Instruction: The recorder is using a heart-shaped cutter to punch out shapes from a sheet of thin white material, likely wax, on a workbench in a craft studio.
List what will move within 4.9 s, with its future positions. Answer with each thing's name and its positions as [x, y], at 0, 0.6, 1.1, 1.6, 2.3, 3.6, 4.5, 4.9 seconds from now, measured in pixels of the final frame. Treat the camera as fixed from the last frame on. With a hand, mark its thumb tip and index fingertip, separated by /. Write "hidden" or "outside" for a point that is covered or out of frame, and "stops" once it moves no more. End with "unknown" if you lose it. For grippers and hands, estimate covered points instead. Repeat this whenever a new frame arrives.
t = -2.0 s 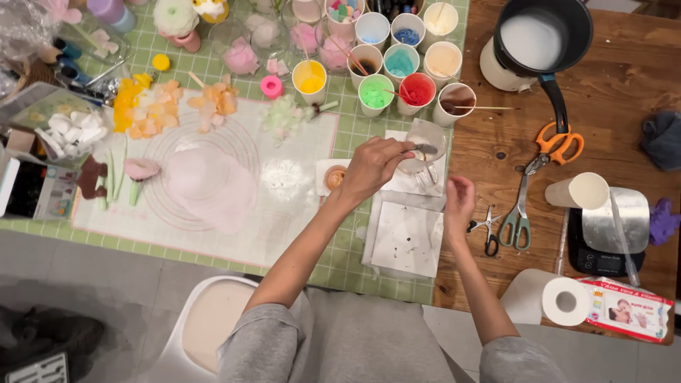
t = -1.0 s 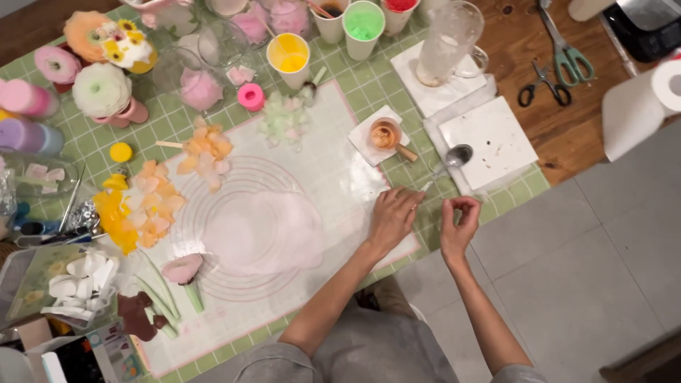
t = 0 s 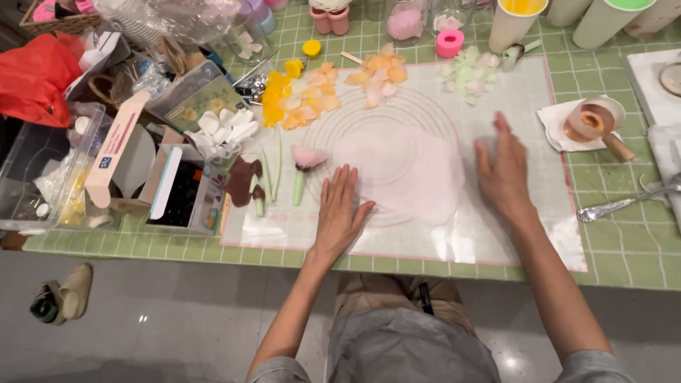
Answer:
white heart-shaped cutter: hidden hidden hidden hidden hidden [306, 121] [276, 139] [288, 141]
left hand: [371, 203]/[352, 170] [366, 171]/[343, 146] [372, 169]/[352, 141] [374, 178]/[356, 135] [247, 81]/[250, 78] [300, 130]/[295, 119] [271, 141]/[261, 128] [282, 149]/[283, 145]
right hand: [480, 145]/[501, 113] [462, 147]/[480, 115] [448, 176]/[462, 136] [433, 192]/[467, 146] [445, 188]/[473, 149] [308, 129]/[298, 120] [289, 149]/[287, 139] [300, 145]/[291, 146]

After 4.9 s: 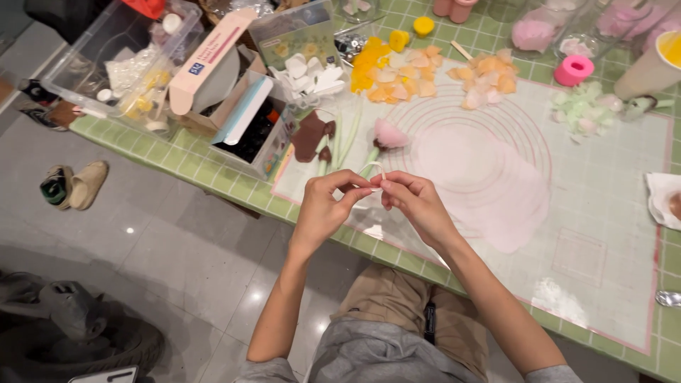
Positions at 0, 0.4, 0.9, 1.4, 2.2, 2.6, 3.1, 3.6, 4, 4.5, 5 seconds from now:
white heart-shaped cutter: [373, 178] [385, 180] [391, 188] [415, 184] outside outside outside outside outside outside outside
left hand: [367, 190]/[368, 184] [378, 194]/[378, 189] [387, 198]/[394, 190] [425, 203]/[420, 191] [675, 266]/[661, 263] outside outside outside outside outside outside
right hand: [386, 184]/[373, 181] [401, 192]/[391, 194] [400, 204]/[394, 206] [420, 206]/[417, 198] [660, 289]/[662, 288] outside outside outside outside outside outside

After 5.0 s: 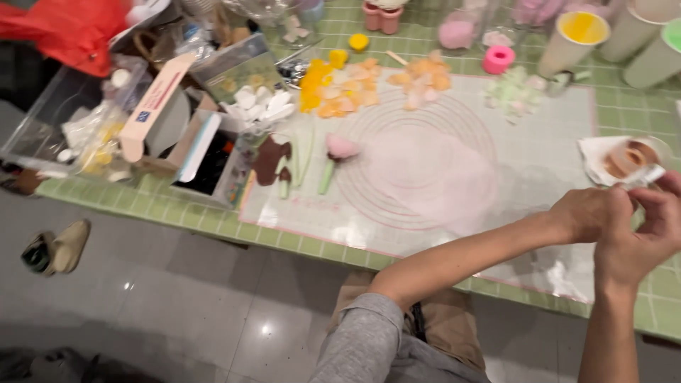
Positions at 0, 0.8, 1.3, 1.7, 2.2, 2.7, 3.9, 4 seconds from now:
white heart-shaped cutter: [642, 177] [415, 133] [358, 155] [361, 156] [364, 155] [365, 153] [440, 125] [464, 141]
white petal mold: hidden hidden hidden hidden hidden hidden [304, 104] [362, 150]
white petal mold: hidden hidden hidden hidden hidden hidden [330, 114] [387, 168]
left hand: [624, 228]/[623, 217] [239, 100]/[244, 96] [222, 127]/[228, 114] [254, 98]/[250, 84] [250, 112]/[235, 104] [230, 94]/[220, 84] [321, 116]/[323, 98] [373, 162]/[379, 149]
right hand: [622, 187]/[634, 191] [420, 139]/[425, 128] [372, 149]/[359, 149] [375, 151]/[364, 152] [378, 151]/[367, 151] [380, 149]/[367, 148] [460, 121]/[429, 119] [488, 137]/[458, 130]

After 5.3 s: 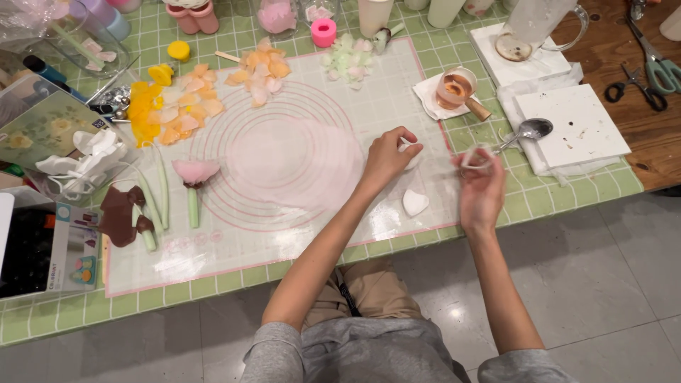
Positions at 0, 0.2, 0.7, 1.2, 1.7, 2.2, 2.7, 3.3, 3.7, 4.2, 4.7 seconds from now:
white heart-shaped cutter: [476, 159] [460, 163] [475, 149] [431, 127] [240, 83] [216, 96] [263, 110] stops
left hand: [419, 147]/[411, 142] [422, 146]/[412, 140] [422, 148]/[413, 147] [418, 125]/[427, 124] [233, 92]/[248, 94] [211, 104]/[224, 107] [259, 114]/[269, 119] [260, 114]/[270, 119] stops
right hand: [489, 158]/[465, 153] [488, 159]/[465, 151] [494, 152]/[478, 142] [465, 120]/[439, 130] [453, 169]/[443, 164] [450, 171]/[440, 166] [453, 171]/[442, 166] [487, 141]/[492, 118] [431, 145]/[434, 137] [433, 143]/[438, 144] [441, 146]/[446, 147]

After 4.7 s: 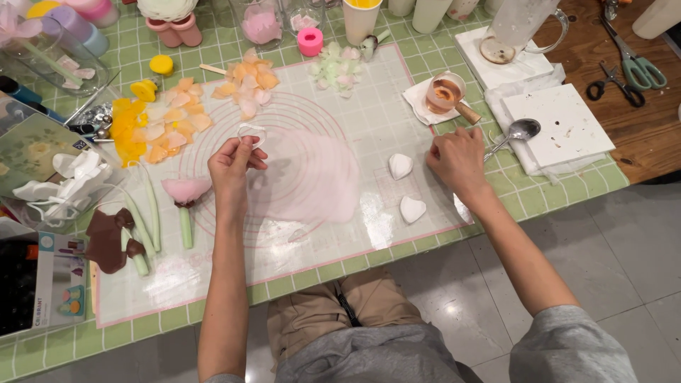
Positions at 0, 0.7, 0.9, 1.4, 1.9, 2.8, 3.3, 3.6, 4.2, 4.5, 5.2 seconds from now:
white heart-shaped cutter: [251, 134] [253, 135] [253, 135] [254, 136] [253, 136] [253, 135] [251, 135] [252, 135] [250, 133] [245, 132] [276, 146]
left hand: [247, 139]/[259, 141] [248, 139]/[260, 142] [248, 139]/[260, 142] [249, 139]/[261, 142] [250, 139]/[261, 143] [249, 140]/[260, 143] [247, 139]/[259, 142] [247, 139]/[259, 143] [246, 137]/[258, 141] [240, 137]/[254, 140] [279, 143]/[287, 145]
right hand: [432, 153]/[437, 155] [432, 153]/[430, 150] [435, 154]/[431, 153] [431, 158]/[438, 154] [436, 161]/[436, 155] [440, 157]/[444, 153] [434, 161]/[440, 156] [437, 157]/[443, 156] [455, 130]/[456, 124] [446, 136]/[447, 121] [363, 145]/[363, 125]

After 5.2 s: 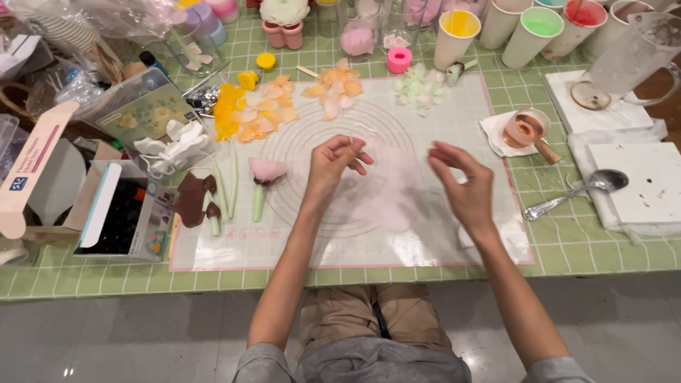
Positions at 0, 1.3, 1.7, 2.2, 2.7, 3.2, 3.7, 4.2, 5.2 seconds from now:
white heart-shaped cutter: [353, 145] [467, 177] [402, 135] [300, 129] [284, 133] [392, 159] [402, 160] [401, 161] [315, 153]
left hand: [357, 143]/[362, 146] [455, 179]/[462, 189] [392, 144]/[398, 144] [308, 140]/[295, 115] [295, 142]/[275, 123] [400, 171]/[386, 150] [411, 172]/[396, 151] [410, 171]/[395, 151] [326, 157]/[306, 148]
right hand: [436, 160]/[439, 141] [474, 186]/[475, 174] [526, 169]/[527, 152] [492, 149]/[478, 145] [460, 141]/[456, 129] [425, 169]/[420, 155] [421, 178]/[416, 156] [421, 179]/[414, 157] [343, 166]/[335, 147]

